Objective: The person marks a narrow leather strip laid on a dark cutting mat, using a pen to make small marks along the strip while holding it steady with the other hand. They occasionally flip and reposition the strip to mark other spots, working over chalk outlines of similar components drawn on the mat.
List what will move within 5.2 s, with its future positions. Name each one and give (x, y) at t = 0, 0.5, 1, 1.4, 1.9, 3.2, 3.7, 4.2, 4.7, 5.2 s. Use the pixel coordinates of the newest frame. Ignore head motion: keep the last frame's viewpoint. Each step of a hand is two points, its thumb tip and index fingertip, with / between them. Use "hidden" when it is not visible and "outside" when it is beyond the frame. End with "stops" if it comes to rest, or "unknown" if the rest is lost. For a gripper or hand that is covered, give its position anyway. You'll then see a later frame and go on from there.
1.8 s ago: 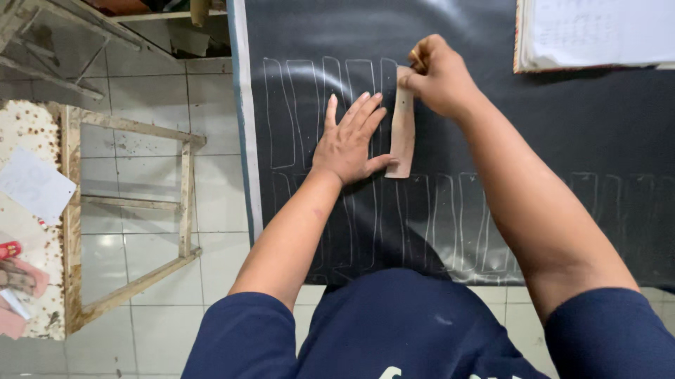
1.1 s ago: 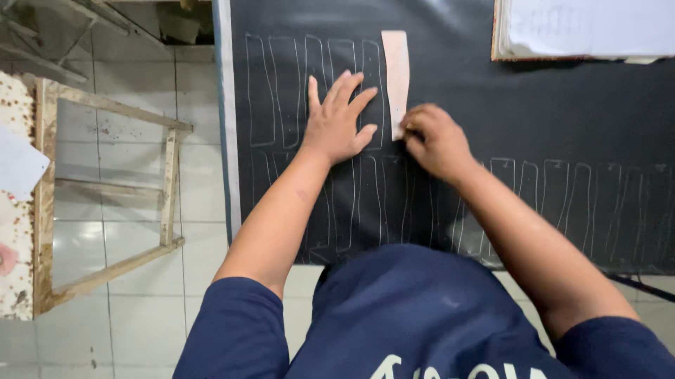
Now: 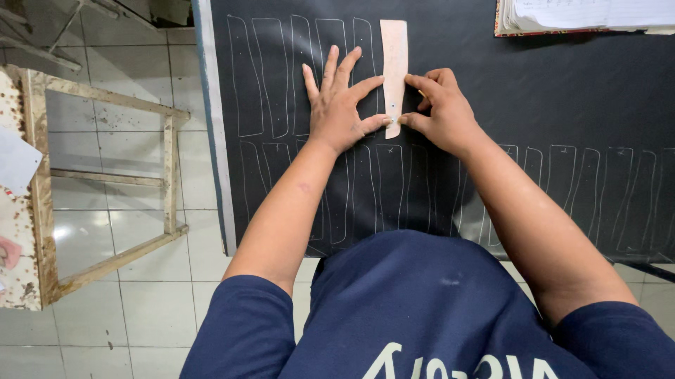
thin gold marking pen: hidden hidden (425, 94) (425, 92) hidden hidden (387, 15) (416, 19) (416, 107) (412, 136)
left hand: (390, 125)/(383, 84) (391, 127)/(384, 86) (393, 125)/(386, 84) (390, 123)/(386, 86) (389, 121)/(391, 104) (407, 121)/(397, 100) (402, 118)/(398, 110) (398, 113)/(401, 89) (396, 124)/(402, 95) (397, 125)/(401, 85)
right hand: (402, 123)/(408, 78) (403, 124)/(410, 81) (404, 125)/(410, 81) (403, 124)/(409, 80) (403, 123)/(410, 81) (387, 59)/(389, 57) (389, 8)/(391, 7) (419, 10)/(421, 10) (418, 110)/(421, 104) (412, 141)/(413, 137)

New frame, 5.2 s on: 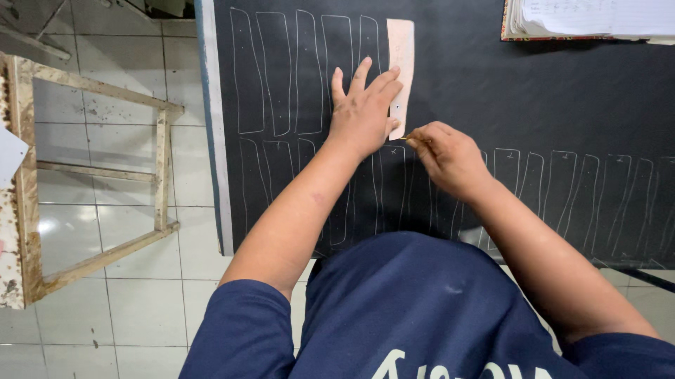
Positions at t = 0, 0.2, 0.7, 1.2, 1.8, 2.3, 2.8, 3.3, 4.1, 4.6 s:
narrow pale pink pattern strip: (402, 78) (402, 78) (403, 78) (403, 79) (405, 78) (383, 56) (439, 83) (430, 86) stops
thin gold marking pen: (411, 138) (406, 142) (399, 100) (412, 109) (417, 122) (480, 119) (469, 111) (457, 113) (458, 117) (458, 118)
left hand: (396, 126)/(401, 86) (396, 127)/(401, 86) (382, 95)/(399, 88) (386, 94)/(400, 89) (416, 107)/(402, 83) (377, 82)/(365, 68) (415, 110)/(421, 77) (416, 127)/(416, 93) unknown
right hand: (411, 142)/(412, 139) (407, 146)/(405, 141) (397, 104)/(401, 102) (410, 114)/(412, 107) (417, 130)/(417, 124) (470, 126)/(457, 119) (448, 118)/(447, 121) (439, 117)/(447, 108) (445, 121)/(443, 107) (442, 126)/(445, 108)

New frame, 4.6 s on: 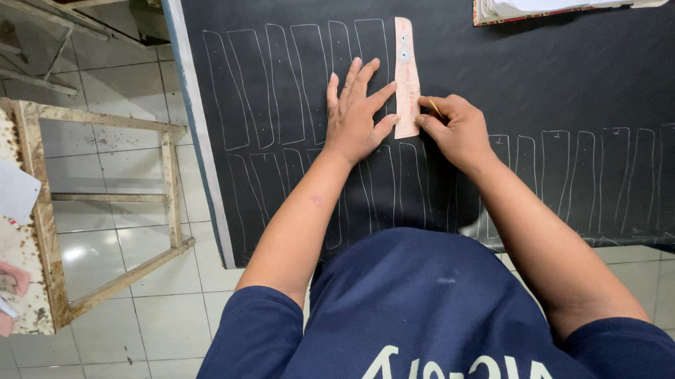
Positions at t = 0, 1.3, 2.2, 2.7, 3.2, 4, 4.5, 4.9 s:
thin gold marking pen: (437, 108) (402, 99) (403, 11) (428, 72) (431, 133) (409, 101) (418, 35) (416, 45)
left hand: (396, 120)/(396, 86) (433, 129)/(421, 128) (420, 120)/(415, 113) (416, 112)/(418, 104) (406, 121)/(407, 77) (395, 87)/(407, 84) (404, 108)/(405, 85) (405, 108)/(405, 88)
right hand: (421, 118)/(422, 100) (399, 92)/(404, 91) (407, 7)/(408, 6) (431, 71)/(436, 70) (436, 136)/(437, 130) (410, 105)/(411, 103) (423, 36)/(423, 32) (421, 38)/(422, 37)

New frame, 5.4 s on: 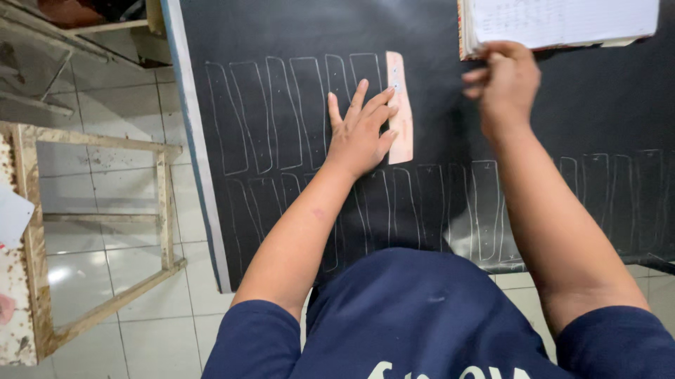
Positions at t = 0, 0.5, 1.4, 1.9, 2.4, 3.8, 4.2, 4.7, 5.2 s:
narrow pale pink pattern strip: (399, 107) (402, 109) (400, 112) (400, 112) (400, 112) (442, 96) (437, 99) stops
thin gold marking pen: (483, 71) (553, 65) (534, 80) hidden hidden hidden (455, 132) (457, 136) (457, 138)
open notebook: (561, 23) outside outside outside outside hidden hidden hidden hidden
left hand: (394, 134)/(394, 113) (396, 136)/(396, 114) outside outside (381, 131)/(374, 111) (400, 152)/(396, 119) (423, 149)/(418, 106) stops
right hand: (498, 57)/(488, 45) (604, 16)/(566, 27) (569, 15)/(558, 14) outside outside (452, 99)/(451, 80) (445, 144)/(445, 119) (443, 149)/(443, 123) (443, 149)/(442, 124)

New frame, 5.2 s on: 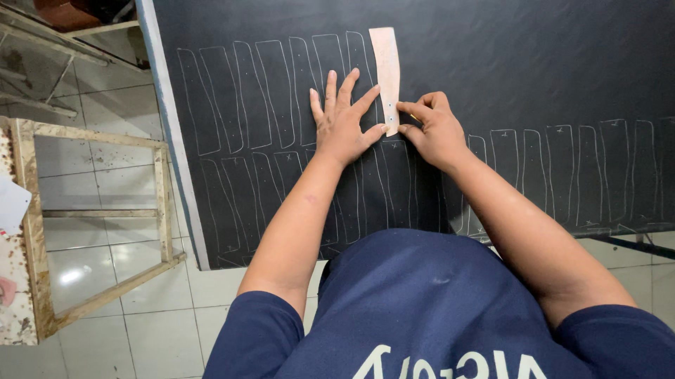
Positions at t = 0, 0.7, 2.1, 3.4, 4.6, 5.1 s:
thin gold marking pen: (416, 119) (414, 121) (380, 76) (401, 25) (398, 140) (387, 91)
left hand: (384, 131)/(379, 90) (385, 132)/(382, 96) (404, 121)/(391, 105) (392, 118)/(396, 98) (390, 128)/(392, 90) (368, 99)/(389, 89)
right hand: (402, 130)/(401, 106) (403, 131)/(402, 107) (376, 68)/(383, 67) (401, 16)/(406, 15) (398, 143)/(400, 138) (389, 96)/(391, 91)

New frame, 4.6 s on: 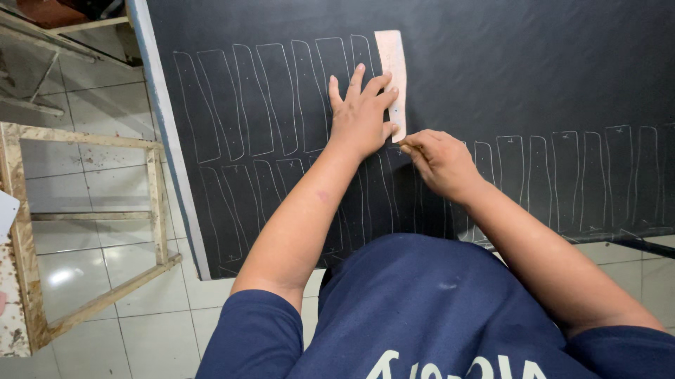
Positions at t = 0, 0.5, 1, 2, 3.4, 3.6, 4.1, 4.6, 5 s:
narrow pale pink pattern strip: (395, 85) (395, 83) (394, 86) (368, 69) (424, 84) (424, 84) (425, 85) (423, 83) (419, 83)
thin gold marking pen: (404, 145) (393, 96) (405, 111) (466, 132) (451, 110) (453, 110) (453, 110) (443, 77) (420, 88)
left hand: (394, 131)/(396, 93) (372, 102)/(393, 92) (385, 110)/(392, 93) (366, 97)/(350, 80) (415, 123)/(413, 88) (415, 123)/(413, 88) (415, 124)/(414, 90) (421, 129)/(418, 108) (427, 132)/(418, 106)
right hand: (404, 149)/(405, 144) (395, 101)/(396, 96) (408, 115)/(409, 111) (460, 132)/(448, 128) (441, 113)/(437, 104) (442, 114)/(437, 105) (442, 116)/(437, 106) (442, 80)/(441, 77) (416, 84)/(419, 85)

